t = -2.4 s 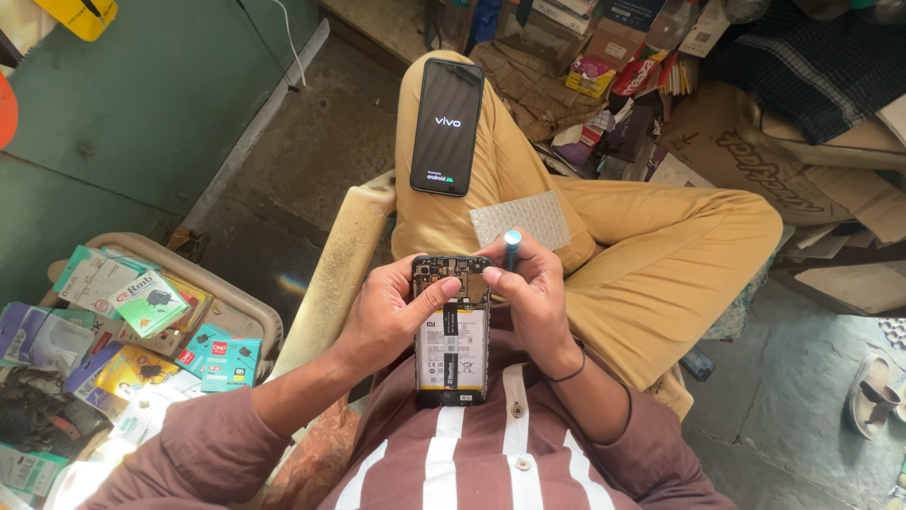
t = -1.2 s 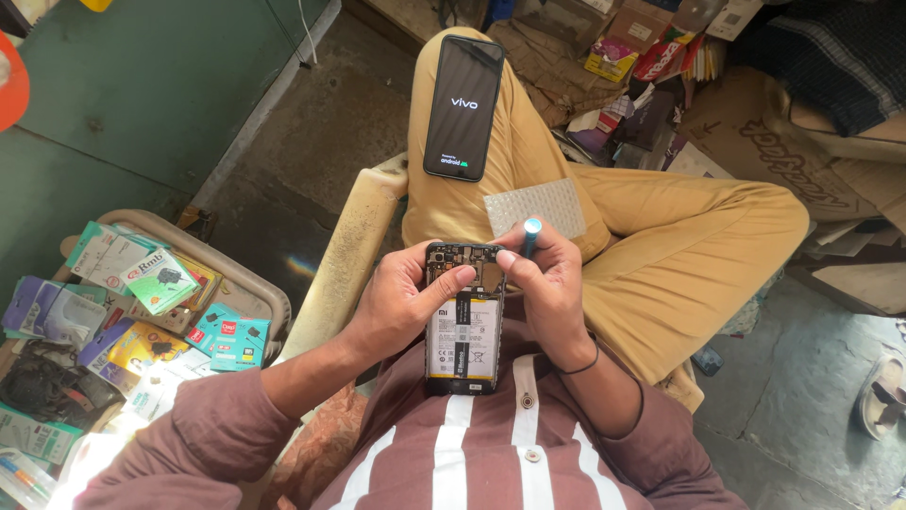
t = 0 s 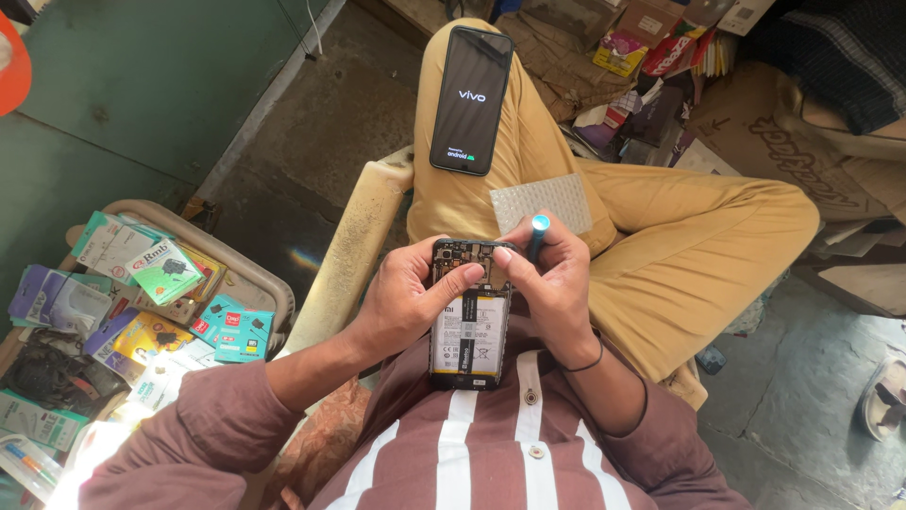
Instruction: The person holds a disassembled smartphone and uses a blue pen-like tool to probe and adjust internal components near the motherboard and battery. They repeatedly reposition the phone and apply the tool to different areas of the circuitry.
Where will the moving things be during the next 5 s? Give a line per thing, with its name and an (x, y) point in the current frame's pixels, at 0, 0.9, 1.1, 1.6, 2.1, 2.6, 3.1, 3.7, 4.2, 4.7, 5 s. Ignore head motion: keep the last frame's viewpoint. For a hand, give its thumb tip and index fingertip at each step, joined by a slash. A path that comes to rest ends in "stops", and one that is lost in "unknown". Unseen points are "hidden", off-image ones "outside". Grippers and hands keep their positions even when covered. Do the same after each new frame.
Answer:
right hand: (501, 253)/(509, 251) (501, 253)/(509, 252) (503, 254)/(511, 252) (501, 253)/(510, 251) (499, 254)/(506, 253) (495, 253)/(504, 253) (494, 249)/(503, 249) (495, 246)/(506, 245) (510, 249)/(511, 247) (518, 251)/(515, 250) (530, 256)/(516, 245)

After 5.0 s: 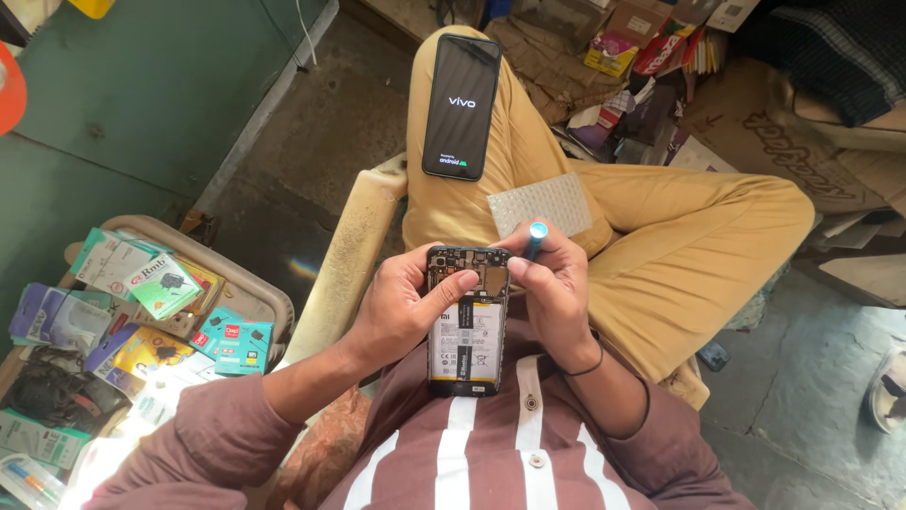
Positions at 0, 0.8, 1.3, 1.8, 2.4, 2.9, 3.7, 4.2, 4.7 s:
blue precision screwdriver: (534, 244) (530, 254) (526, 266) (616, 265) (562, 309) (551, 301) (508, 319) (505, 320) (517, 301)
left hand: (471, 280)/(477, 269) (472, 279)/(477, 269) (469, 276)/(474, 270) (477, 291)/(477, 280) (487, 306)/(483, 278) (486, 306)/(482, 281) (489, 310)/(483, 274) (489, 317)/(480, 283) (489, 318)/(481, 279)
right hand: (518, 261)/(505, 251) (519, 276)/(512, 269) (510, 293)/(514, 285) (611, 270)/(577, 262) (564, 333)/(547, 298) (549, 311)/(540, 288) (504, 319)/(483, 289) (502, 321)/(488, 290) (496, 297)/(499, 286)

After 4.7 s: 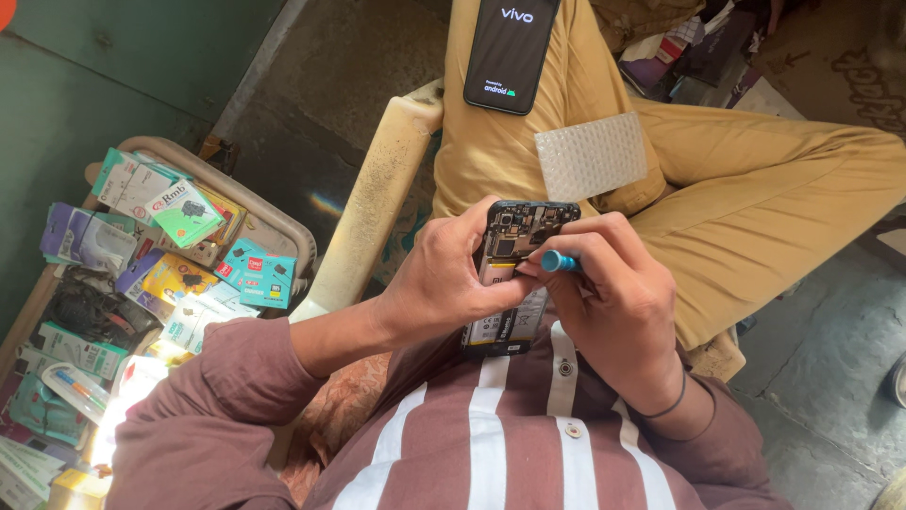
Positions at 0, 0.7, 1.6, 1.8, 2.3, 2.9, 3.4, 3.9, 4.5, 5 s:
blue precision screwdriver: (569, 265) (586, 216) (586, 222) (622, 221) (559, 307) (577, 264) (602, 231) stops
left hand: (531, 281)/(525, 235) (530, 286)/(511, 254) (514, 255)/(526, 234) (513, 252)/(525, 231) (518, 252)/(519, 238) (522, 261)/(520, 247) stops
right hand: (542, 257)/(548, 245) (533, 266)/(548, 225) (542, 260)/(547, 217) (544, 256)/(579, 210) (577, 291)/(546, 252) (556, 262)/(562, 250) (546, 269)/(561, 223) (543, 264)/(548, 233) (539, 261)/(554, 241) (540, 263)/(554, 243)

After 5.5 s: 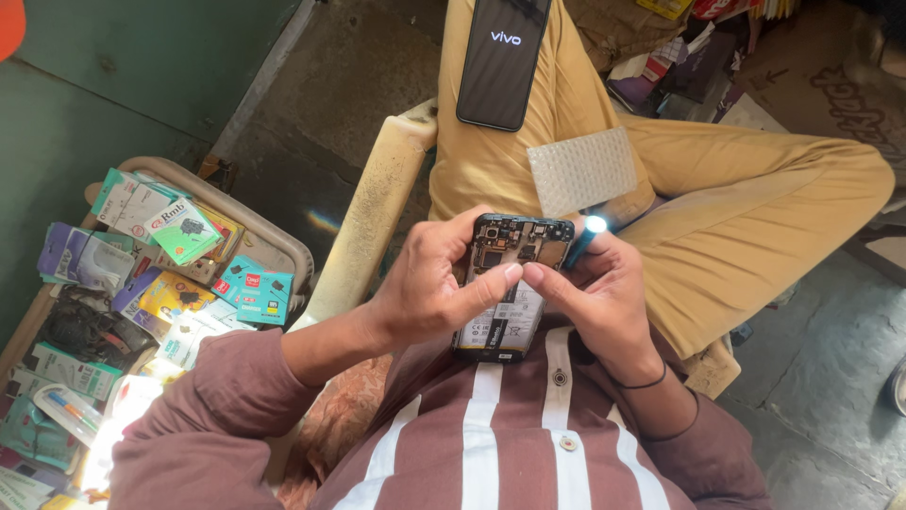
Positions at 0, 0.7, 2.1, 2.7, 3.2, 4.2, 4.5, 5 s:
disassembled smartphone with exposed battery: (508, 288) (501, 289) (508, 282) (506, 281) (503, 282) (502, 281) (503, 280) (508, 209)
blue precision screwdriver: (582, 245) (579, 247) (575, 238) (580, 241) (574, 240) (572, 240) (577, 238) (569, 178)
left hand: (514, 271)/(509, 258) (505, 243)/(500, 224) (515, 254)/(516, 215) (514, 258)/(511, 239) (512, 257)/(508, 239) (511, 255)/(505, 242) (512, 252)/(512, 235) (486, 220)/(487, 203)
right hand: (531, 272)/(538, 251) (522, 270)/(535, 255) (534, 265)/(533, 237) (535, 254)/(538, 247) (536, 253)/(534, 242) (544, 249)/(540, 246) (543, 245)/(540, 243) (542, 183)/(535, 183)

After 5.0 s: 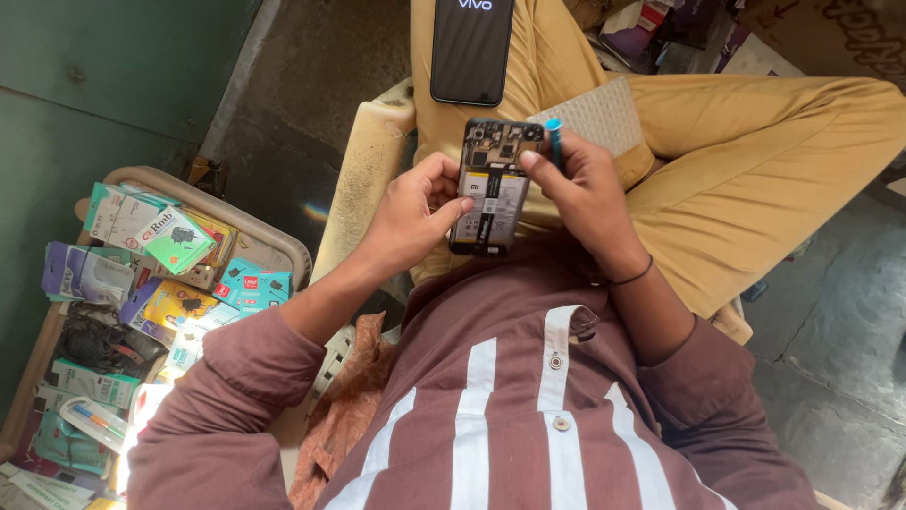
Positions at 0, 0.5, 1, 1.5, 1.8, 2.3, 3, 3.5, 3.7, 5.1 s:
blue precision screwdriver: (556, 146) (545, 142) (540, 137) (541, 132) (541, 133) (531, 141) (532, 147) stops
left hand: (473, 201)/(472, 183) (476, 196)/(472, 183) (474, 196)/(471, 183) (474, 196)/(471, 183) (477, 196)/(472, 184) (479, 154)/(473, 143) (483, 163)/(481, 152) (485, 165)/(477, 160) stops
right hand: (528, 155)/(520, 156) (516, 150)/(514, 149) (514, 147)/(513, 150) (517, 144)/(521, 152) (517, 144)/(522, 154) (501, 148)/(490, 141) (507, 164)/(511, 161) (499, 182)/(509, 166) stops

